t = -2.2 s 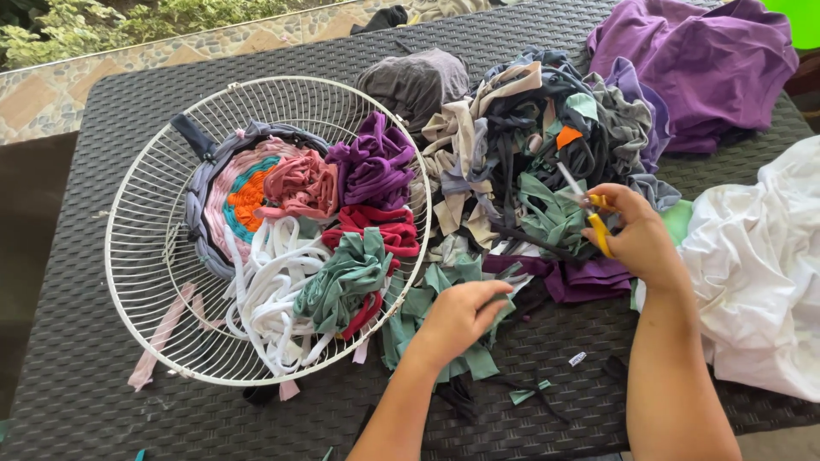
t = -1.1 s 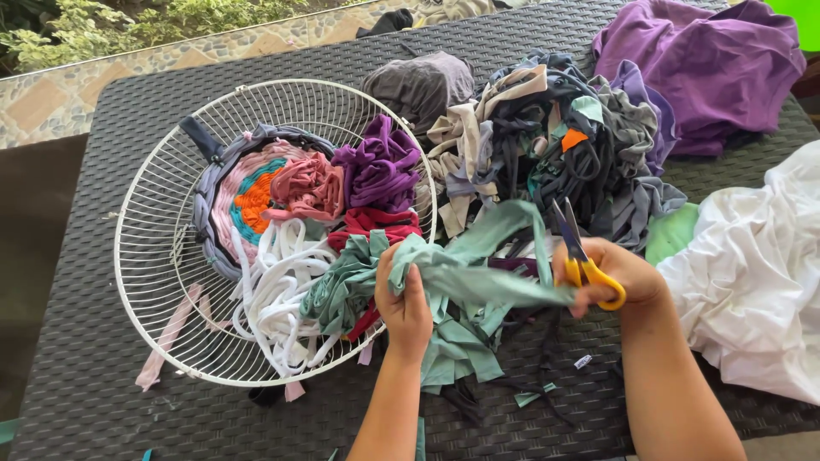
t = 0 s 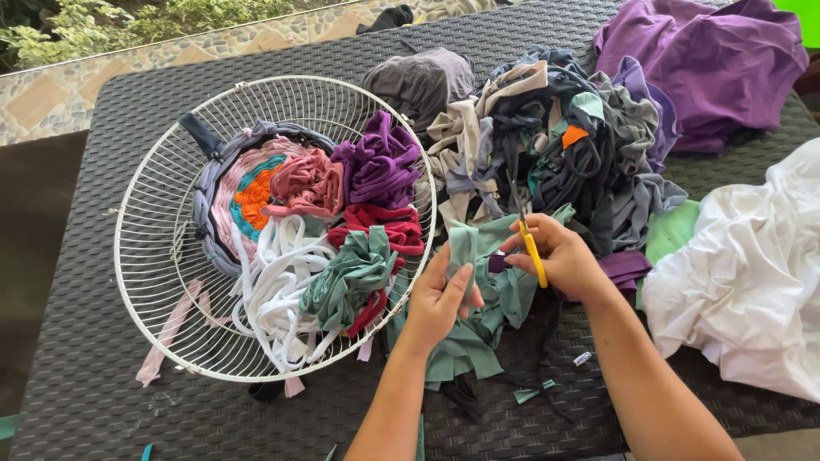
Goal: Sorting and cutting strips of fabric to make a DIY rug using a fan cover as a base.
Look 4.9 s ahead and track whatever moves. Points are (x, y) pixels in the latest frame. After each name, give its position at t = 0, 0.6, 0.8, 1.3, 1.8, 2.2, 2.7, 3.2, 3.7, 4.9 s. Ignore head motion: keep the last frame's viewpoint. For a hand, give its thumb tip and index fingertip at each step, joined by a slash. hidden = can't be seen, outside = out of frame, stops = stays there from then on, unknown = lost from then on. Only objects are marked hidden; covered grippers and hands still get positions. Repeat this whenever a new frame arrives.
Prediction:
yellow-handled scissors: (527, 233) (565, 215) (545, 237) (532, 247) (531, 254) (523, 265) (522, 271) (535, 246) (536, 242) (524, 262)
long sage green fabric strip: (489, 254) (498, 258) (499, 259) (490, 261) (487, 261) (484, 265) (487, 265) (491, 267) (495, 275) (485, 262)
left hand: (470, 270)/(466, 236) (489, 302)/(506, 276) (504, 295)/(485, 258) (490, 282)/(486, 274) (481, 272)/(473, 263) (469, 279)/(477, 255) (478, 275)/(476, 252) (486, 280)/(485, 279) (495, 289)/(496, 280) (478, 277)/(481, 268)
right hand: (512, 264)/(513, 229) (528, 234)/(541, 214) (515, 264)/(523, 240) (503, 272)/(511, 239) (500, 273)/(511, 240) (495, 274)/(506, 248) (493, 282)/(503, 257) (503, 276)/(510, 241) (504, 268)/(511, 235) (504, 275)/(509, 231)

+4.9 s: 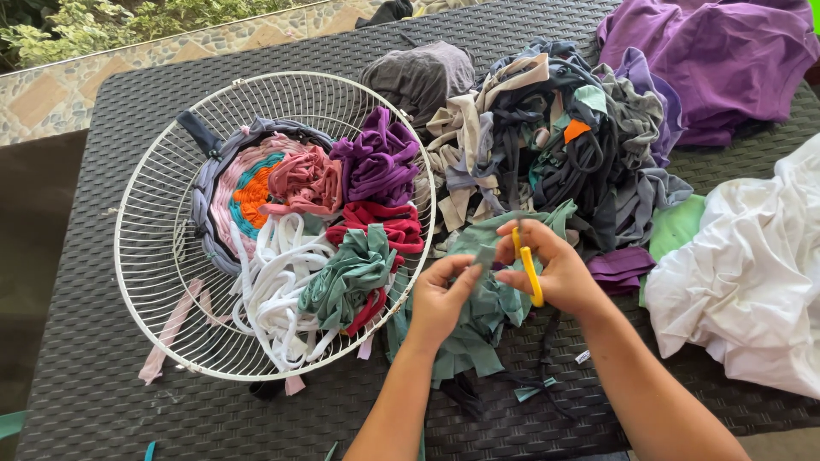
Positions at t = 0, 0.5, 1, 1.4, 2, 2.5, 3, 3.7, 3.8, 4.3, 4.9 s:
yellow-handled scissors: (525, 259) (504, 279) (496, 284) (497, 283) (510, 294) (500, 295) (501, 293) (518, 297) (521, 300) (539, 250) (525, 258)
long sage green fabric strip: (486, 259) (467, 265) (467, 258) (468, 257) (470, 259) (468, 260) (467, 261) (479, 271) (481, 275) (487, 278) (494, 283)
left hand: (479, 273)/(482, 265) (432, 259)/(435, 247) (437, 262)/(427, 243) (439, 265)/(429, 241) (451, 281)/(451, 267) (452, 284)/(451, 270) (453, 285)/(453, 273) (467, 301)/(471, 295) (472, 308)/(472, 303) (482, 310)/(482, 303) (497, 294)/(486, 243)
right hand: (505, 272)/(509, 227) (507, 321)/(505, 281) (498, 322)/(497, 287) (498, 317)/(502, 287) (525, 331)/(514, 299) (527, 331)/(497, 299) (527, 325)/(499, 296) (541, 330)/(526, 299) (548, 334)/(529, 305) (537, 293)/(523, 257) (506, 290)/(502, 255)

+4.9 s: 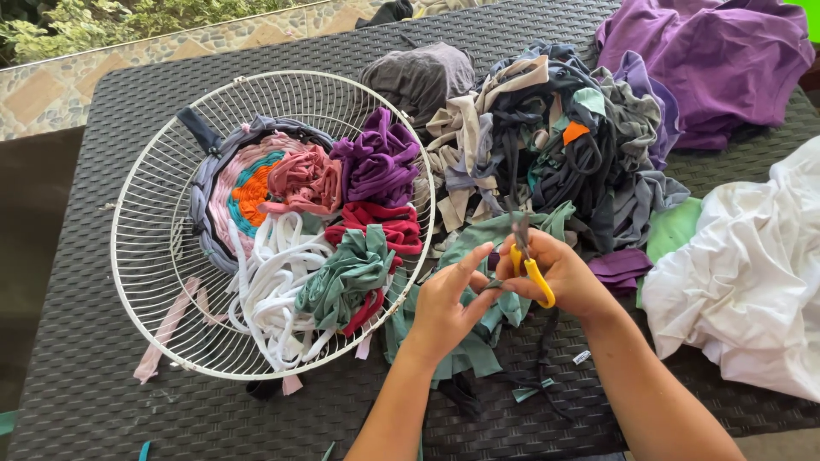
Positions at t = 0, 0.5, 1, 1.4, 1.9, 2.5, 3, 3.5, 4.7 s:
yellow-handled scissors: (525, 259) (562, 234) (546, 246) (539, 252) (535, 250) (533, 255) (530, 256) (524, 263) (502, 276)
left hand: (497, 295)/(487, 243) (499, 297)/(493, 288) (490, 286)/(490, 279) (487, 282)/(486, 274) (493, 286)/(492, 283) (485, 278)/(480, 271) (487, 281)/(483, 271) (487, 279)/(482, 269) (479, 281)/(476, 264)
right hand: (506, 291)/(503, 255) (525, 264)/(535, 227) (516, 279)/(516, 239) (505, 280)/(514, 243) (505, 279)/(512, 240) (502, 278)/(510, 243) (503, 276)/(511, 241) (499, 277)/(508, 243) (496, 286)/(499, 256)

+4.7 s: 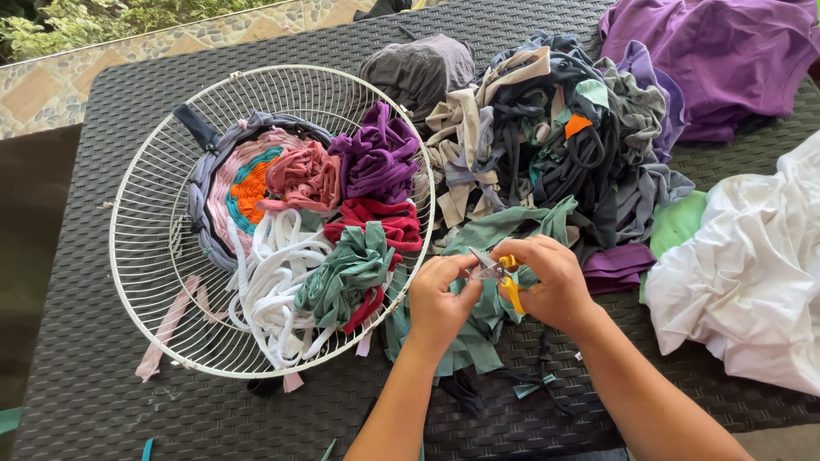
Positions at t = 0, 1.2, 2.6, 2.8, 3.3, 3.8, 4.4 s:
yellow-handled scissors: (502, 273) (482, 281) (534, 256) (532, 257) (478, 273) stops
long sage green fabric strip: (486, 275) (472, 263) (492, 271) (492, 271) (457, 275) stops
left hand: (479, 278)/(476, 261) (459, 265)/(461, 256) (486, 278)/(487, 272) (485, 278)/(484, 271) (434, 260)/(433, 249) (441, 261)/(442, 253) (441, 262)/(440, 255)
right hand: (497, 283)/(499, 253) (481, 279)/(490, 256) (501, 273)/(516, 239) (499, 275)/(515, 238) (470, 301)/(476, 259) (464, 303)/(476, 264) (464, 303)/(479, 267)

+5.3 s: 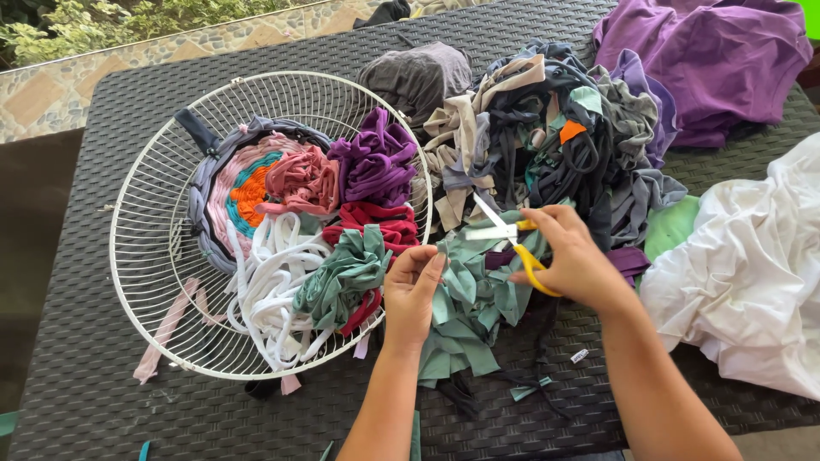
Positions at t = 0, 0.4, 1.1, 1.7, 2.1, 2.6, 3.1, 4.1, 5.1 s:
yellow-handled scissors: (514, 238) (528, 224) stops
long sage green fabric strip: (466, 271) (471, 272) (483, 273) (480, 251) (483, 281) (474, 266) (483, 262) (475, 265) (485, 269)
left hand: (438, 260)/(437, 252) (449, 269)/(449, 263) (448, 267)/(451, 268) (444, 283)/(461, 288) (481, 294)/(477, 288) (449, 261)/(447, 254) (449, 263)/(445, 265) (462, 275)/(458, 268) (484, 279)/(478, 270)
right hand: (511, 273)/(524, 210) (499, 271)/(498, 232) (532, 262)/(528, 259) (465, 321)/(449, 279) (496, 283)/(496, 280) (510, 262)/(511, 261) (533, 235)/(530, 236) (482, 283)/(479, 271) (490, 270)/(486, 269)

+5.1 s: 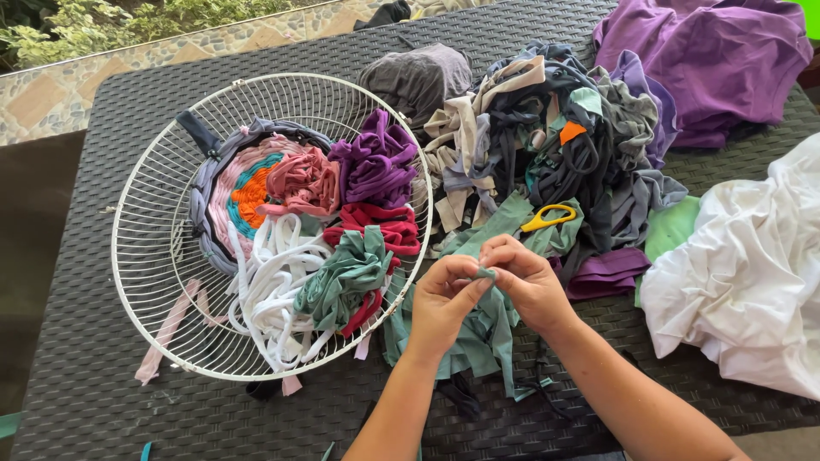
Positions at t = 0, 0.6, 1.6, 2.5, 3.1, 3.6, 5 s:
long sage green fabric strip: (486, 271) (485, 271) (488, 272) (487, 272) (486, 282) (482, 267) (466, 272)
left hand: (485, 281)/(479, 272) (487, 285)/(477, 273) (494, 291)/(486, 280) (483, 285)/(479, 276) (487, 289)/(483, 278) (478, 281)/(476, 272) (461, 272)/(461, 269)

